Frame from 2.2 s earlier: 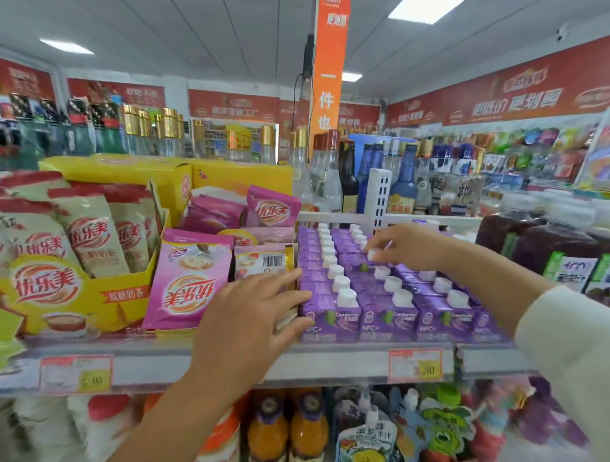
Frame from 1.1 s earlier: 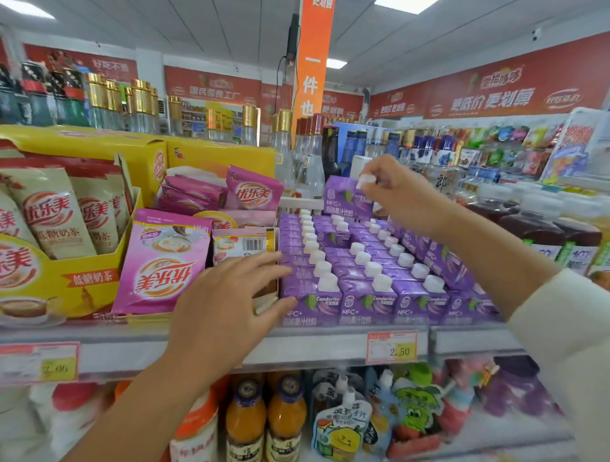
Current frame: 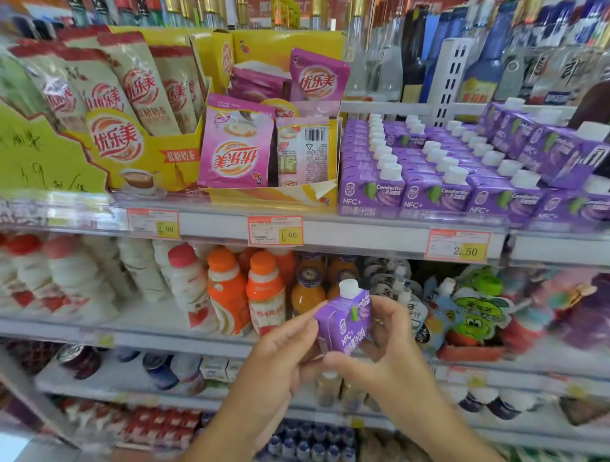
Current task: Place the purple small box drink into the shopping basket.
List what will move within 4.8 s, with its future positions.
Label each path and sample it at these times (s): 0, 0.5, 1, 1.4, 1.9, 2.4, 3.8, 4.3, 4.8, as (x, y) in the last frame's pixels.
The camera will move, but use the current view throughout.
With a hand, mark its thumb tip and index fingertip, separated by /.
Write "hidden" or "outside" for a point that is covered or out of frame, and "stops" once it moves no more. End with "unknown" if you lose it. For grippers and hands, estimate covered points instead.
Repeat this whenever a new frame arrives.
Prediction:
small purple juice carton with white cap: (344, 321) (340, 343) (346, 342) (363, 348) (365, 359) (390, 297) (412, 146) stops
small purple juice carton with white cap: (407, 138) (407, 138) (407, 138) (407, 138) (407, 138) (407, 138) (407, 138) (402, 134) (413, 96)
left hand: (319, 324)/(337, 307) (330, 343)/(329, 316) (320, 347)/(319, 320) (344, 364)/(343, 336) (339, 380)/(338, 329) (375, 304)/(377, 264) (351, 185)/(349, 170) (353, 182)/(350, 169) (357, 185)/(353, 162)
right hand: (321, 364)/(354, 303) (356, 350)/(344, 323) (363, 349)/(364, 314) (339, 387)/(360, 311) (374, 384)/(367, 340) (431, 298)/(405, 266) (436, 113)/(424, 112) (412, 128)/(417, 121) (428, 74)/(434, 74)

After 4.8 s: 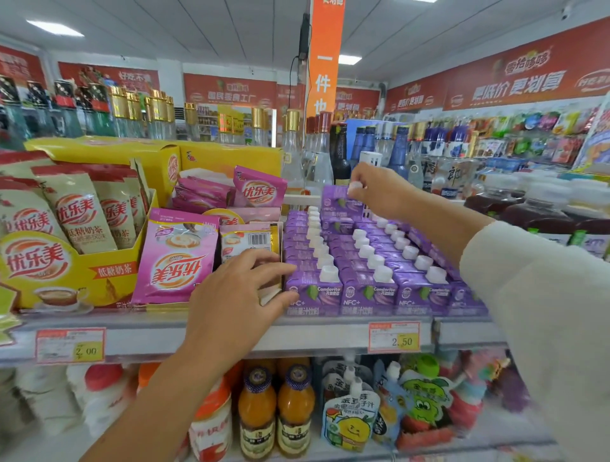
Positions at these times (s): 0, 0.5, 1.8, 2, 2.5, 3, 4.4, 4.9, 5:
small purple juice carton with white cap: (342, 204) (328, 364) outside outside outside outside (347, 212) (337, 226) (337, 226)
left hand: (300, 290)/(296, 265) (315, 365)/(320, 334) outside/(311, 454) outside outside outside/(317, 461) (289, 291)/(286, 266) (291, 289)/(291, 273) (290, 288)/(290, 273)
right hand: (351, 186)/(356, 185) (351, 355)/(342, 328) (347, 458)/(328, 440) outside/(329, 455) outside/(332, 427) outside (356, 202)/(349, 197) (352, 213)/(343, 214) (352, 207)/(342, 208)

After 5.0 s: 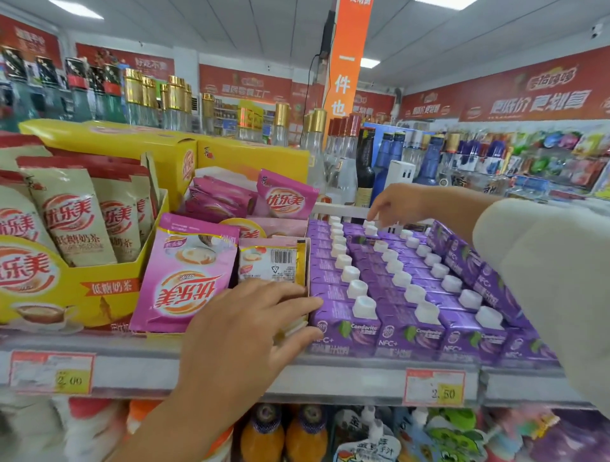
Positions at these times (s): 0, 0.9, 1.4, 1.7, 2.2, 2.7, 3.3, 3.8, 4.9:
small purple juice carton with white cap: hidden (377, 203) outside outside outside outside outside outside outside
left hand: (320, 324)/(317, 302) (327, 311)/(311, 265) outside outside outside outside outside outside outside
right hand: (381, 222)/(368, 222) (390, 182)/(385, 178) (389, 445)/(369, 432) outside outside outside outside outside outside

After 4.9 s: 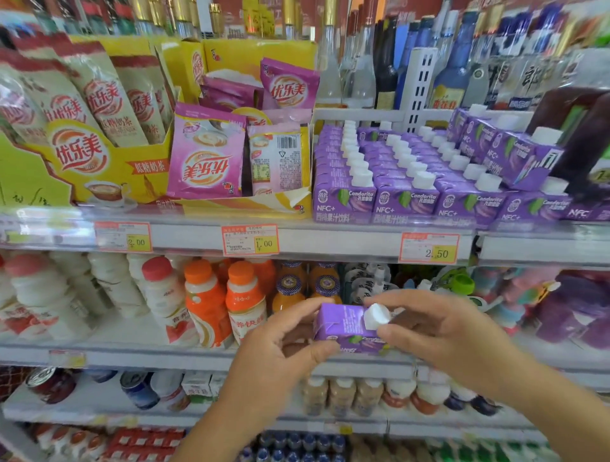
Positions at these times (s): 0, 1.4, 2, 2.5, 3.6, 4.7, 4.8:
small purple juice carton with white cap: (351, 328) (374, 138) hidden hidden hidden hidden hidden
small purple juice carton with white cap: (376, 134) hidden (373, 131) (376, 112) (324, 338) (330, 353) (338, 353)
left hand: (342, 347)/(338, 297) (324, 183)/(321, 175) (324, 183)/(322, 176) (325, 182)/(321, 177) (299, 335)/(312, 318) (316, 356)/(317, 333) (315, 356)/(322, 335)
right hand: (383, 335)/(360, 304) (386, 132)/(381, 128) (386, 123)/(381, 117) (388, 104)/(387, 93) (338, 343)/(334, 306) (346, 371)/(341, 327) (354, 365)/(346, 327)

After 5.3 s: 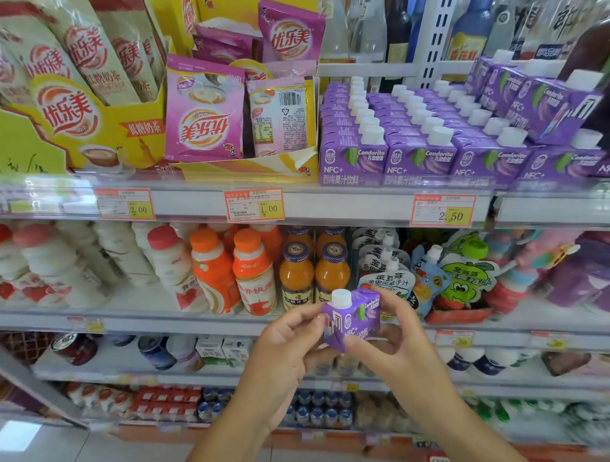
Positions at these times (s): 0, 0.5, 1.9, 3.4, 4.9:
small purple juice carton with white cap: (351, 319) (350, 328) (409, 51) (383, 75) hidden
small purple juice carton with white cap: (488, 162) (488, 162) (488, 162) (488, 162) (530, 120)
left hand: (327, 321)/(339, 308) (341, 328)/(346, 306) (346, 122)/(329, 74) (327, 145)/(328, 139) (482, 167)/(456, 97)
right hand: (340, 340)/(361, 288) (364, 326)/(347, 312) (434, 24)/(427, 21) (414, 30)/(391, 38) (574, 88)/(547, 83)

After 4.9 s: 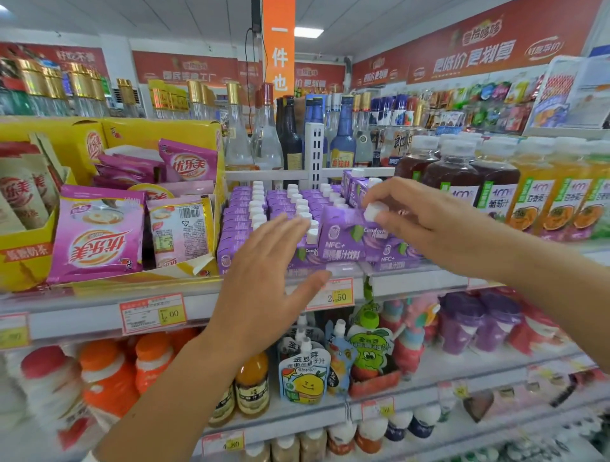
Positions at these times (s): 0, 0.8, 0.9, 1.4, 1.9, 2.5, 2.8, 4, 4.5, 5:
small purple juice carton with white cap: (353, 235) (291, 411) (290, 416) (293, 434) (281, 435) (304, 426) (307, 433) (331, 421) (342, 355) (355, 244)
left hand: (331, 269)/(312, 215) (266, 418)/(275, 387) (265, 423)/(273, 390) (266, 454)/(279, 428) (276, 442)/(276, 409) (273, 431)/(290, 412) (293, 432)/(292, 397) (310, 424)/(307, 391) (322, 371)/(323, 326) (292, 272)/(282, 236)
right hand: (374, 214)/(360, 209) (307, 416)/(303, 375) (304, 421)/(303, 377) outside/(300, 427) (292, 450)/(285, 411) (291, 448)/(310, 390) (300, 455)/(307, 395) (348, 419)/(337, 392) (368, 346)/(353, 329) (375, 231)/(362, 218)

